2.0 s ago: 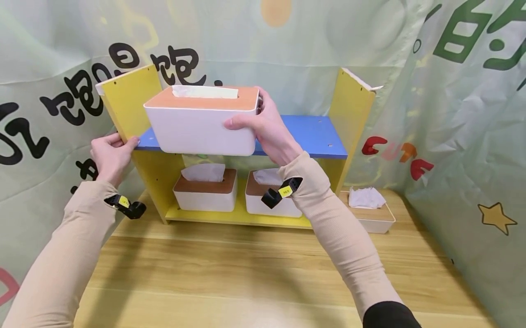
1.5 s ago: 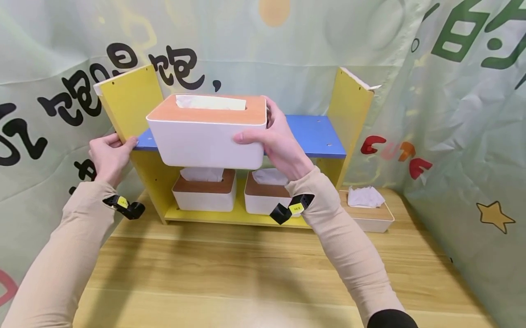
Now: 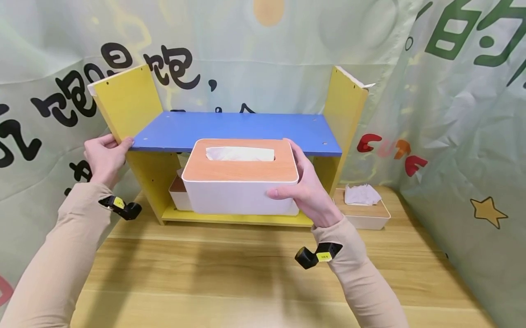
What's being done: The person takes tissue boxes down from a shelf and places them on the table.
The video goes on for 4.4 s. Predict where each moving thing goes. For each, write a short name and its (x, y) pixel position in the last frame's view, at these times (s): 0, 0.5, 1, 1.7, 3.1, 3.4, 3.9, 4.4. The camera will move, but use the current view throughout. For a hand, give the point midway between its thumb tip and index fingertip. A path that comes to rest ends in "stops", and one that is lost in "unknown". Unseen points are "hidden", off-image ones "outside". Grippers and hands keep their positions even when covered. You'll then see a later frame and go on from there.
white tissue box with wooden lid: (241, 176) (259, 193) (272, 205) (282, 222) (308, 241) (314, 243) (329, 244) (347, 245)
right hand: (278, 163) (292, 182) (304, 198) (313, 215) (339, 236) (343, 238) (359, 239) (377, 239)

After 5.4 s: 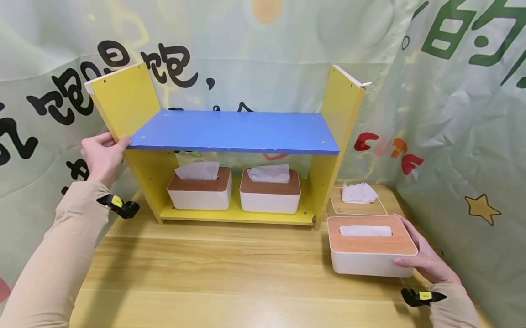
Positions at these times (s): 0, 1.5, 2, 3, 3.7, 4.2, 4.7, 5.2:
right hand: (401, 236) (411, 242) (412, 243) (408, 244) (414, 244) unknown

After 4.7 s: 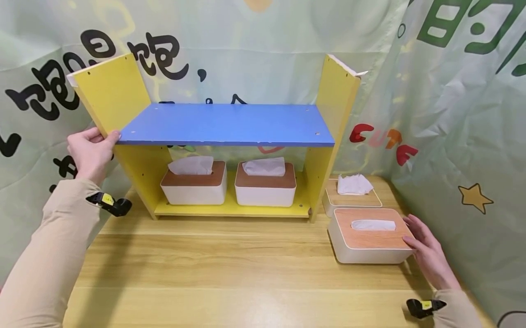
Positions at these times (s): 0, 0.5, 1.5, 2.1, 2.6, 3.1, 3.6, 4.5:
right hand: (412, 226) (414, 210) (372, 184) (338, 182) (312, 185) (300, 187) (296, 185) (294, 181)

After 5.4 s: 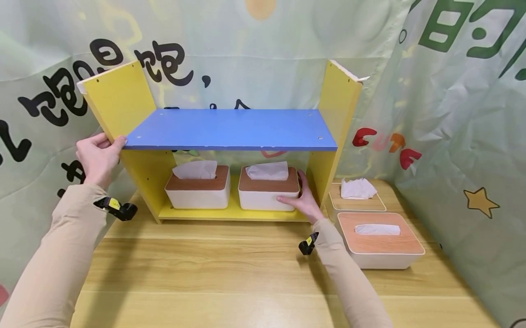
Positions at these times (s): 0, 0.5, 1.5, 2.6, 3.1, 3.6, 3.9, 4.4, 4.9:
white tissue box with wooden lid: (269, 189) (269, 188) (269, 188) (268, 189) (266, 188) (265, 188) (264, 188) (265, 193) (270, 202)
right hand: (294, 183) (293, 181) (294, 181) (294, 180) (292, 180) (292, 179) (290, 179) (292, 184) (298, 194)

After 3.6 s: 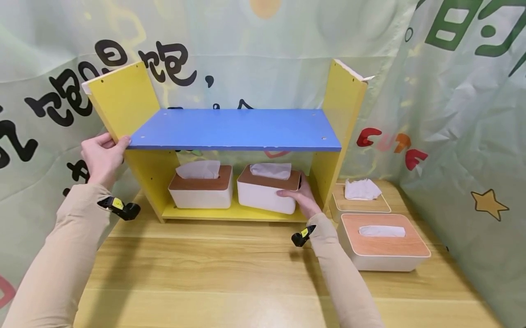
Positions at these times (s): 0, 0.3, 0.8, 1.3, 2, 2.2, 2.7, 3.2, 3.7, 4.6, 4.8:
white tissue box with wooden lid: (268, 189) (266, 188) (268, 193) (273, 202) (283, 218) (284, 223) (286, 231) (289, 235) (288, 238) stops
right hand: (295, 179) (293, 179) (295, 184) (301, 194) (310, 212) (312, 217) (314, 225) (316, 228) (315, 232) (317, 236) (318, 237)

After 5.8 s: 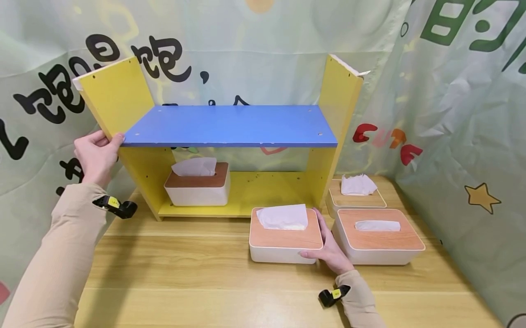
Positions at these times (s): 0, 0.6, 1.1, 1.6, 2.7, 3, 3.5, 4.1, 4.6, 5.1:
right hand: (313, 231) (313, 230) (313, 230) (313, 230) (316, 226) (319, 218) (320, 209) (296, 203) (265, 194) (247, 185)

